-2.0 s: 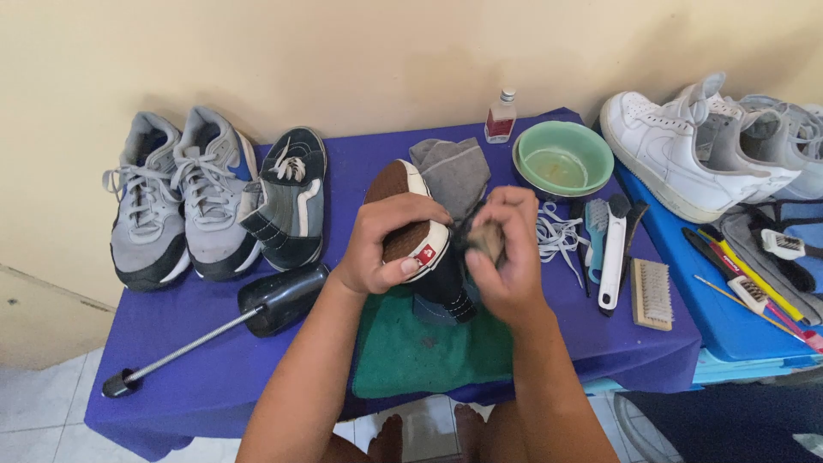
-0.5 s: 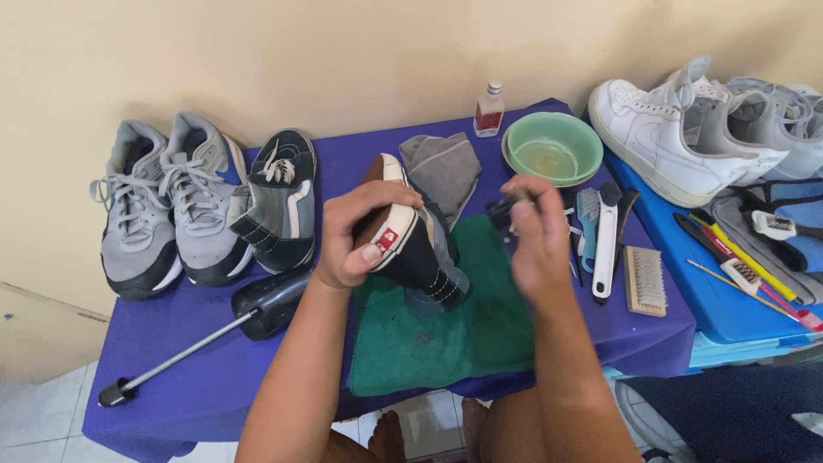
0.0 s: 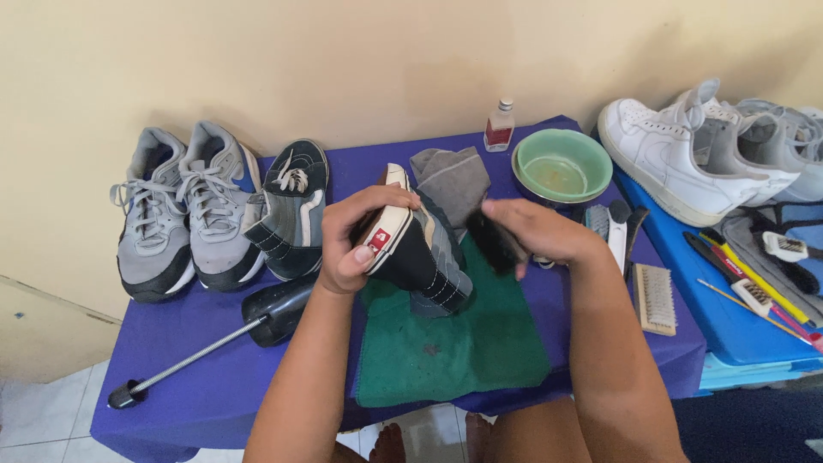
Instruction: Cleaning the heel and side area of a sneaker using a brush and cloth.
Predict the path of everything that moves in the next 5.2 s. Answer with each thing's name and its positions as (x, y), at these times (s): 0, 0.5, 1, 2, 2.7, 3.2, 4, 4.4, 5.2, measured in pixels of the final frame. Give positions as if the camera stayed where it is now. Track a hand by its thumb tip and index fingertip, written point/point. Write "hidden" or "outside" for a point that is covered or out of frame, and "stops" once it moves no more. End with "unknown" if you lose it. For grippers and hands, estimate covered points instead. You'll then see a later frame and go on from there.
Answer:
unlaced black and grey high-top sneaker: (419, 242) (418, 243) (416, 244) (400, 251) (402, 245) (396, 244) (397, 248) (407, 253) (404, 252)
wooden brush with black bristles: (494, 243) (501, 281) stops
grey microfiber cloth: (451, 181) (451, 181) (444, 181) (392, 238) (452, 189) (436, 151) (431, 178) stops
left hand: (372, 254)/(409, 207) (374, 254)/(411, 206) (382, 260)/(417, 211) (382, 250)/(399, 224) (367, 247)/(397, 195) (358, 245)/(390, 195) (378, 259)/(408, 202) (389, 266)/(421, 211) (395, 265)/(426, 212)
right hand: (490, 207)/(476, 228) (489, 254)/(509, 269) (463, 225)/(452, 193) (412, 275)/(421, 252) (493, 184)/(489, 169) (463, 131)/(465, 123) (422, 292)/(424, 240) (424, 236)/(434, 241) (402, 292)/(438, 241)

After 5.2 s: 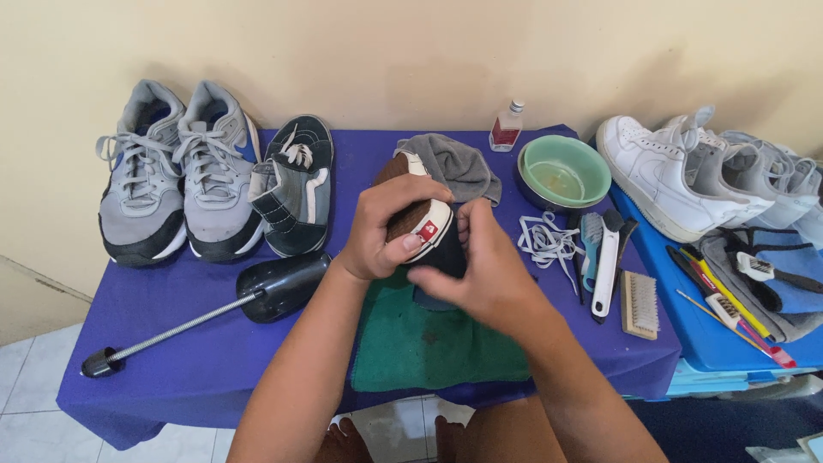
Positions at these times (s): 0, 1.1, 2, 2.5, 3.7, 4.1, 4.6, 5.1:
unlaced black and grey high-top sneaker: (427, 234) (430, 238) (433, 243) (430, 242) (377, 189) (357, 183) (393, 206) (446, 216)
left hand: (420, 245)/(451, 197) (434, 252)/(462, 209) (435, 258)/(462, 215) (432, 240)/(464, 216) (283, 181)/(345, 140) (247, 174)/(308, 136) (292, 188)/(370, 156) (392, 212)/(421, 185)
right hand: (414, 275)/(456, 227) (422, 282)/(461, 243) (440, 266)/(463, 250) (422, 275)/(465, 255) (462, 294)/(449, 284) (445, 294)/(441, 289) (479, 234)/(460, 222) (479, 209)/(483, 167)

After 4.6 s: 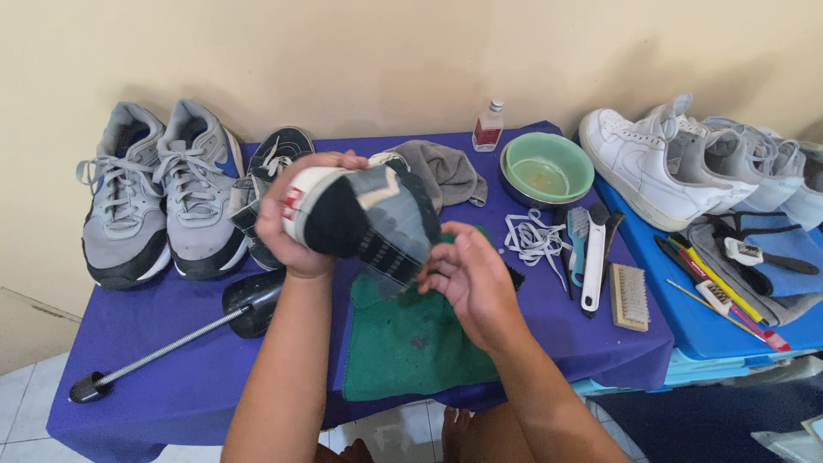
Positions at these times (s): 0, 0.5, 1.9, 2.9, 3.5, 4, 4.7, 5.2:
unlaced black and grey high-top sneaker: (368, 216) (424, 222) (402, 294) (411, 308) (420, 311) (418, 309) (409, 310) (408, 311)
wooden brush with black bristles: (512, 277) (512, 277) (512, 277) (512, 277) (512, 277) (509, 271) (583, 147) (547, 149)
left hand: (263, 204)/(342, 167) (364, 222)/(395, 193) (441, 218)/(422, 200) (475, 253)/(460, 225) (464, 228)/(452, 215) (453, 225)/(457, 232) (438, 231)/(446, 209) (435, 230)/(442, 213)
right hand: (459, 237)/(441, 227) (458, 213)/(461, 171) (441, 200)/(449, 197) (501, 268)/(513, 242) (510, 263)/(510, 249) (491, 291)/(511, 241) (565, 163)/(606, 144) (535, 163)/(549, 139)

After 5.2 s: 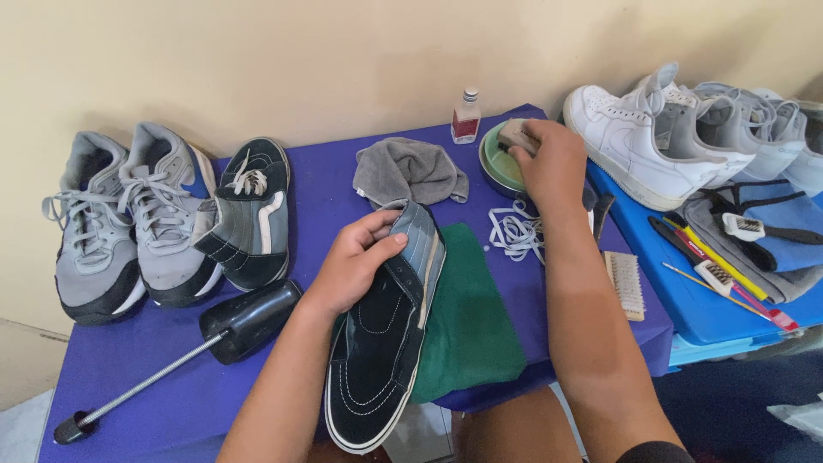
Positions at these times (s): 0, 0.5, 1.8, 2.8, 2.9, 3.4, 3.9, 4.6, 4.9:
wooden brush with black bristles: (518, 136) (515, 151) (547, 106) (542, 110) (542, 106) (540, 109) (530, 119) (527, 120) (487, 144)
right hand: (511, 150)/(523, 124) (515, 162)/(520, 141) (546, 114)/(575, 95) (541, 118)/(569, 100) (542, 115)/(568, 96) (538, 118)/(567, 98) (526, 126)/(548, 111) (523, 125)/(549, 105) (495, 154)/(511, 117)

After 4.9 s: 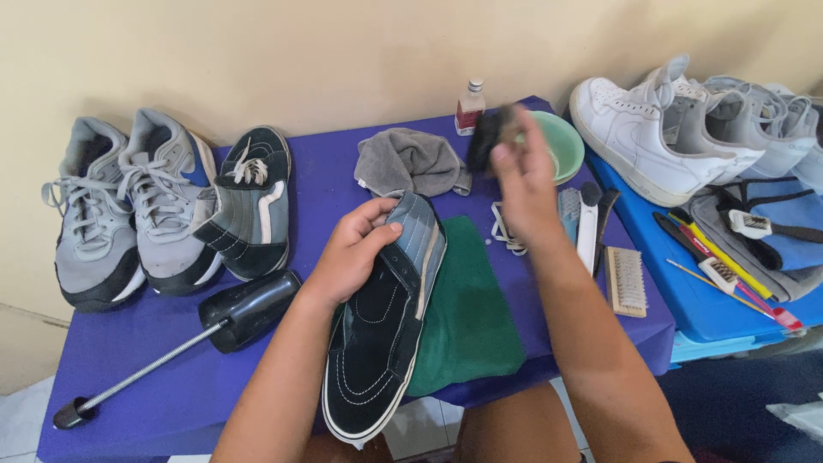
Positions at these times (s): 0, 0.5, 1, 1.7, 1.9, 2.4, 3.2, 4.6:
wooden brush with black bristles: (492, 138) (434, 208) (428, 217) (417, 245) (414, 252) (422, 227) (438, 228) (424, 255)
left hand: (395, 227)/(404, 206) (405, 235)/(419, 211) (385, 238)/(398, 216) (369, 222)/(411, 212) (369, 221)/(415, 228) (361, 206)/(420, 248) (365, 217)/(433, 236) (358, 218)/(426, 245)
right hand: (501, 148)/(518, 110) (432, 214)/(434, 188) (416, 225)/(412, 196) (401, 256)/(391, 233) (389, 274)/(378, 242) (412, 236)/(396, 205) (421, 231)/(407, 212) (405, 289)/(388, 278)

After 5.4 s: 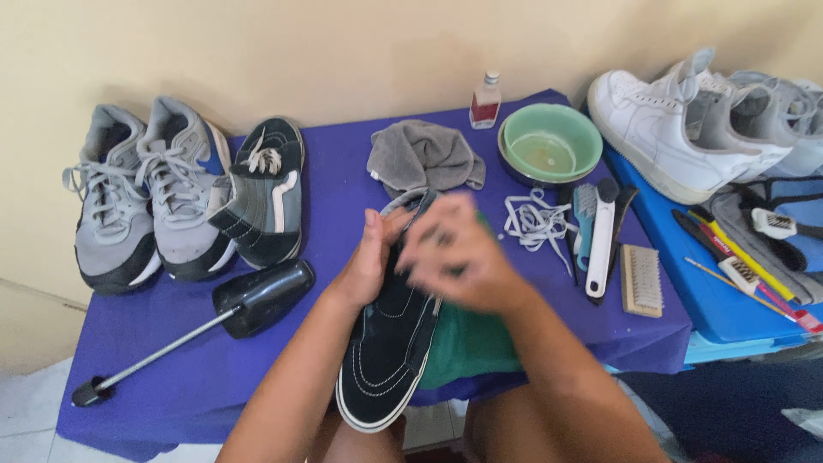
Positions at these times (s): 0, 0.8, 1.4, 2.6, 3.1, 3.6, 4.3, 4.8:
wooden brush with black bristles: (440, 247) (439, 255) (463, 234) (452, 231) (459, 240) (460, 262) (461, 249) (452, 228)
left hand: (371, 210)/(437, 235) (370, 208)/(443, 234) (374, 206)/(448, 220) (378, 211)/(438, 234) (381, 206)/(440, 236) (385, 207)/(428, 242) stops
right hand: (410, 274)/(396, 266) (409, 280)/(399, 276) (439, 237)/(432, 231) (421, 236)/(428, 233) (429, 252)/(448, 241) (430, 287)/(448, 275) (426, 267)/(445, 260) (416, 237)/(438, 233)

